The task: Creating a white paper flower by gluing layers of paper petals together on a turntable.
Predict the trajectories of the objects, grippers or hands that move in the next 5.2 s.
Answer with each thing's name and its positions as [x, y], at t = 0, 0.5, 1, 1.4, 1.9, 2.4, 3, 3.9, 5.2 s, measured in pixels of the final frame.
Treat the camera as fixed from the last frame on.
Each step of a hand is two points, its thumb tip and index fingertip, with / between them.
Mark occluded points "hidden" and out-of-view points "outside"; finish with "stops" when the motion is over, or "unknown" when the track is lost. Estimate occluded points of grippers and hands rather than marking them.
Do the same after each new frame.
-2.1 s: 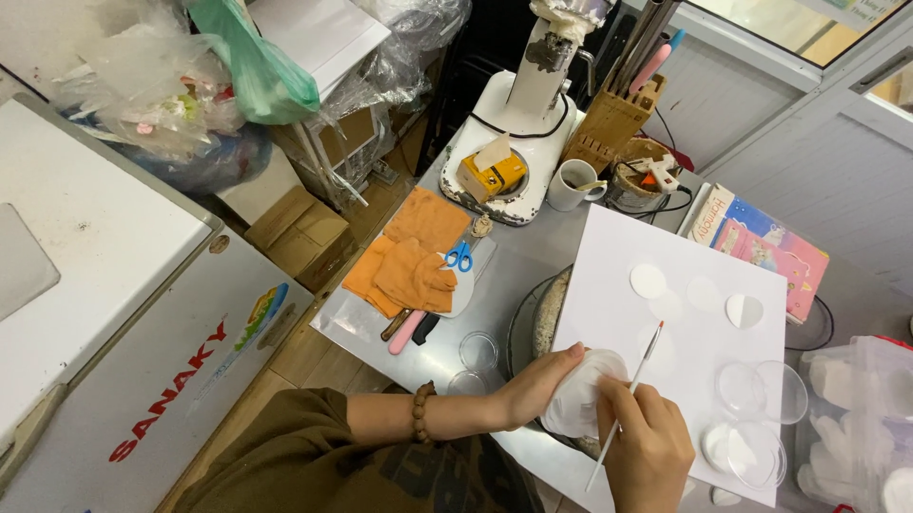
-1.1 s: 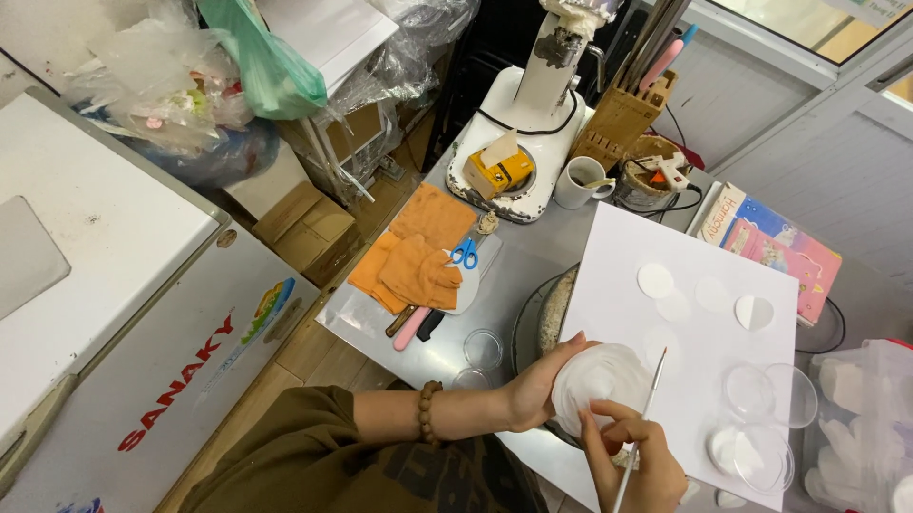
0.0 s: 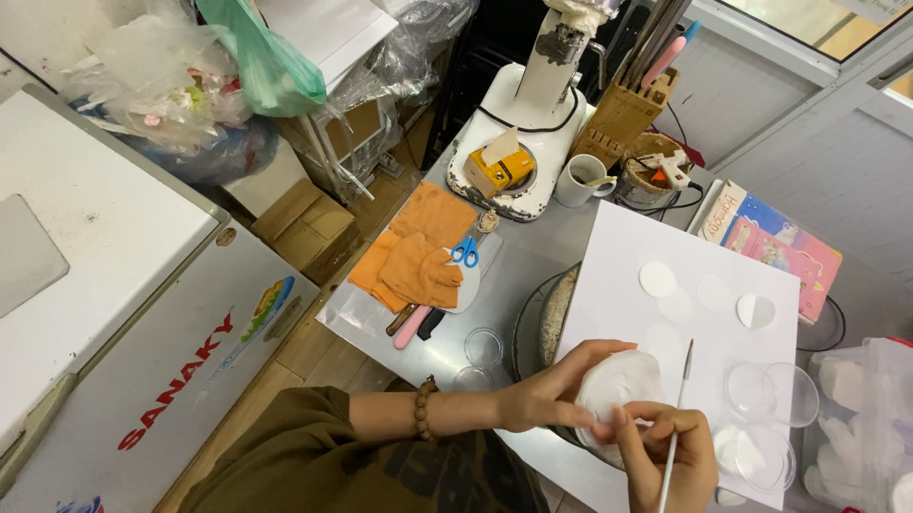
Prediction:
white paper flower: [621, 393] [587, 419] [596, 442] [602, 439] [604, 432] [603, 452] [603, 450] [599, 437] [582, 444]
thin white paintbrush: [675, 429] [728, 447] [669, 467] [911, 478] [852, 443] [659, 465] [650, 475] hidden [639, 432]
left hand: [591, 409]/[631, 350] [594, 357]/[626, 393] [607, 362]/[627, 420] [607, 381]/[611, 425] [605, 355]/[632, 420] [624, 395]/[608, 445] [622, 394]/[587, 453] [610, 370]/[633, 419] [609, 391]/[586, 444]
right hand: [622, 417]/[650, 431] [750, 485]/[745, 440] [682, 499]/[677, 482] [885, 478]/[880, 470] [832, 432]/[826, 434] [672, 467]/[670, 461] [654, 481]/[656, 474] unknown

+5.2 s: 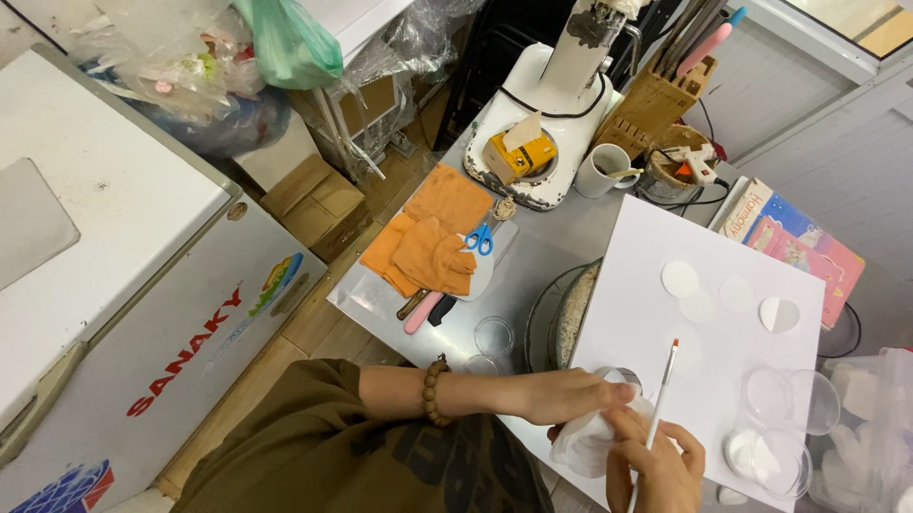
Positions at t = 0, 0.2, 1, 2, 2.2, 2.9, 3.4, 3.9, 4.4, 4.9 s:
white paper flower: [592, 439] [590, 443] [599, 442] [674, 481] [679, 483] [707, 489] [676, 436] [659, 409] [685, 437] [699, 441]
thin white paintbrush: [652, 430] [679, 444] [668, 444] [866, 432] [866, 426] [820, 482] outside [879, 402] [856, 501] outside
left hand: [625, 388]/[594, 438] [628, 398]/[606, 434] [615, 388]/[622, 426] [635, 406]/[695, 446] [636, 404]/[703, 439] [657, 414]/[732, 419] [553, 357]/[605, 363] [552, 391]/[604, 399] [658, 373]/[726, 384] [652, 377]/[723, 388]
right hand: [612, 437]/[624, 444] [616, 434]/[631, 446] [629, 461]/[634, 449] [864, 428]/[843, 423] [852, 417]/[829, 415] unknown

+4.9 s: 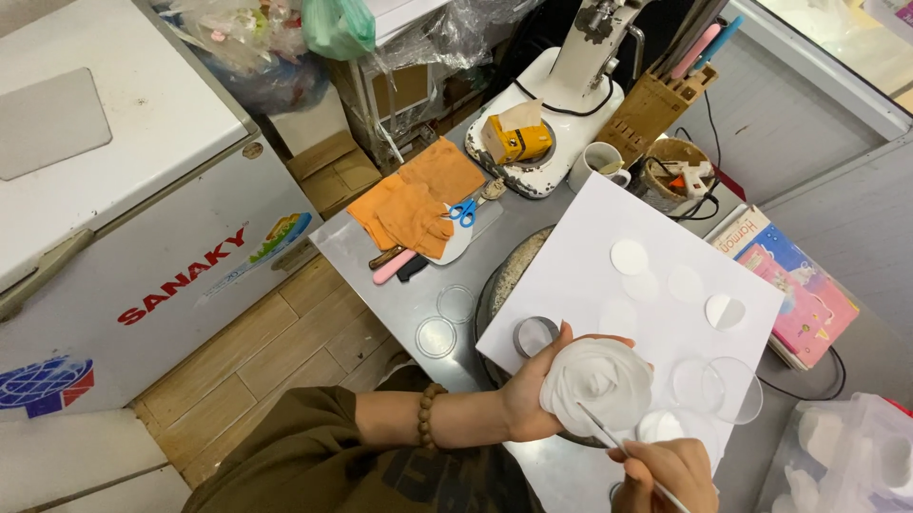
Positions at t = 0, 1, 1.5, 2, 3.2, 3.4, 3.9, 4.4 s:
white paper flower: [596, 386] [584, 373] [594, 398] [590, 383] [597, 405] [596, 410] [599, 407] [601, 394]
thin white paintbrush: [639, 465] [656, 427] [791, 442] [787, 454] [703, 453] [710, 454] [701, 452] [748, 459]
left hand: [563, 319]/[632, 345] [552, 339]/[613, 311] [587, 345]/[636, 375] [567, 321]/[630, 347] [592, 346]/[643, 383] [591, 347]/[642, 384] [587, 332]/[650, 382] [579, 329]/[650, 360]
right hand: [633, 454]/[634, 448] [615, 403]/[646, 407] [766, 413]/[770, 391] [778, 454]/[757, 440] [663, 405]/[636, 400] [668, 407]/[639, 403] [685, 423]/[659, 414] [758, 496]/[739, 473]

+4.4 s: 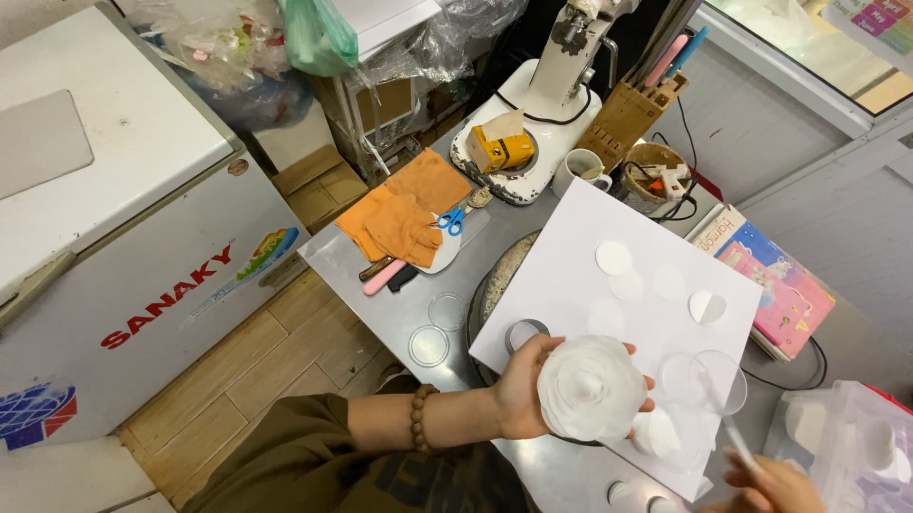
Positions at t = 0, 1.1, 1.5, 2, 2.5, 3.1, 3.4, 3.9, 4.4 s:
white paper flower: [591, 389] [573, 379] [577, 381] [583, 389] [586, 391] [593, 401] [588, 400] [585, 406] [584, 406]
thin white paintbrush: [739, 445] [753, 463] [749, 468] [763, 462] [773, 474] [712, 457] [691, 453] [697, 449] [684, 438]
round white paper petal: hidden [679, 444] [671, 437] [670, 441] [697, 430] [619, 389] [610, 387] [612, 396] [604, 399]
left hand: [566, 326]/[636, 352] [542, 315]/[609, 347] [548, 317]/[613, 349] [553, 325]/[610, 356] [556, 325]/[614, 359] [568, 334]/[616, 368] stops
right hand: [750, 480]/[731, 459] [699, 448]/[705, 432] [697, 454]/[702, 446] [692, 448]/[715, 451] [728, 453]/[726, 432] [646, 427]/[642, 404] [633, 417]/[634, 398] [632, 418]/[640, 405] [623, 415]/[631, 410]

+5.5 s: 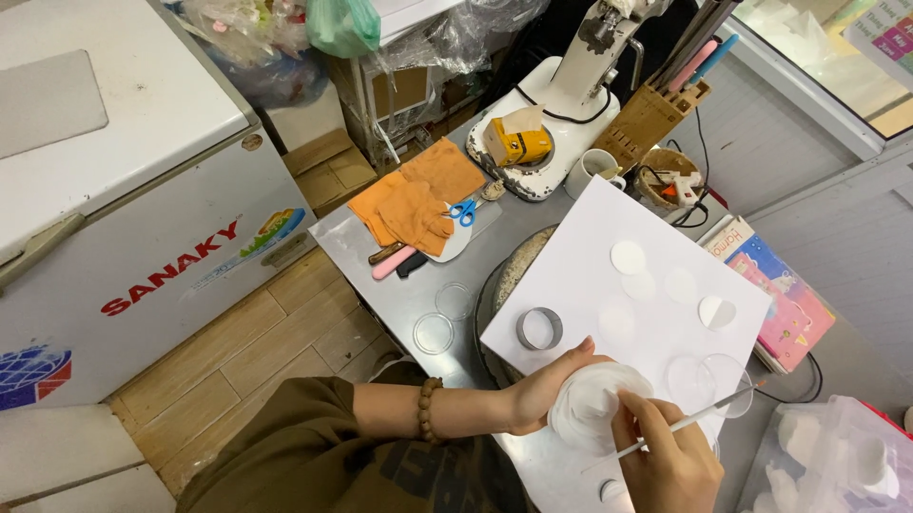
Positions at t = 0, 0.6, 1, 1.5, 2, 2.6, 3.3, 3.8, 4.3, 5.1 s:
white paper flower: [598, 408] [593, 401] [596, 399] [597, 409] [594, 400] [596, 394] [587, 384] [604, 398] [606, 405] [601, 408]
thin white paintbrush: [676, 426] [725, 460] [716, 450] [670, 427] [687, 455] [799, 463] [707, 444] [805, 458] [693, 427] [672, 419]
round white paper petal: hidden hidden hidden hidden hidden hidden [662, 428] [702, 427] [622, 384] [615, 386]
left hand: [584, 338]/[627, 372] [580, 332]/[632, 366] [562, 324]/[631, 366] [591, 351]/[630, 386] [574, 331]/[639, 362] [590, 350]/[648, 393] [576, 327]/[637, 367] [583, 333]/[634, 373] [589, 341]/[633, 377] [591, 342]/[636, 381]
right hand: [621, 404]/[626, 395] [644, 425]/[657, 411] [637, 413]/[663, 400] [620, 403]/[623, 389] [644, 424]/[662, 416] [797, 468]/[801, 430] [666, 436]/[688, 423] [721, 441]/[736, 428] [645, 418]/[644, 403] [646, 415]/[634, 393]

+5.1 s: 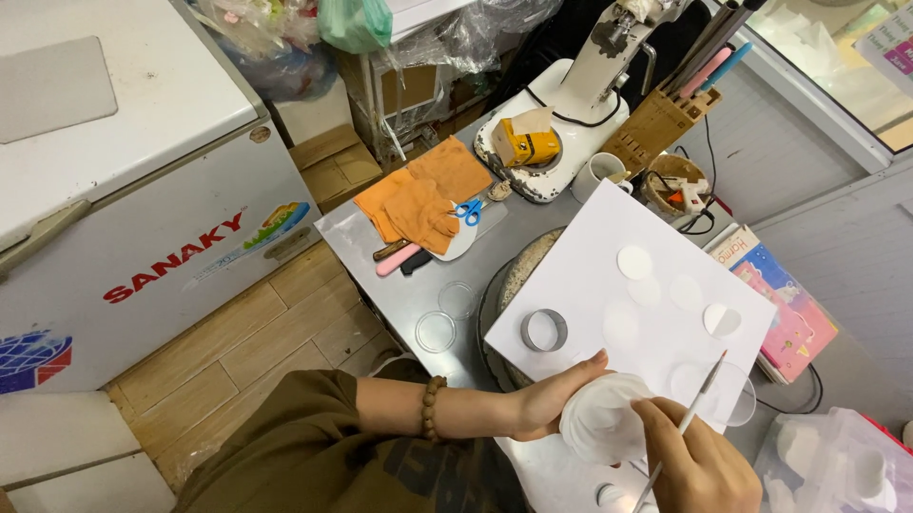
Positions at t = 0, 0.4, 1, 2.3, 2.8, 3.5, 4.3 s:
white paper flower: [606, 418] [605, 418] [599, 421] [601, 422] [602, 416] [597, 432] [587, 418]
thin white paintbrush: [679, 432] [668, 440] [649, 428] [647, 434] [742, 464] [670, 447] [625, 434]
round white paper petal: [622, 396] [617, 400] [608, 404] [607, 408] hidden hidden hidden
left hand: [599, 351]/[642, 391] [602, 352]/[643, 396] [602, 361]/[636, 397] [605, 359]/[638, 404] [590, 351]/[632, 396] [588, 354]/[641, 406] [579, 353]/[629, 405]
right hand: [653, 426]/[642, 404] [647, 428]/[636, 404] [637, 421]/[625, 398] [636, 430]/[620, 403] [659, 434]/[667, 417] [635, 442]/[623, 411] [609, 430]/[598, 398]

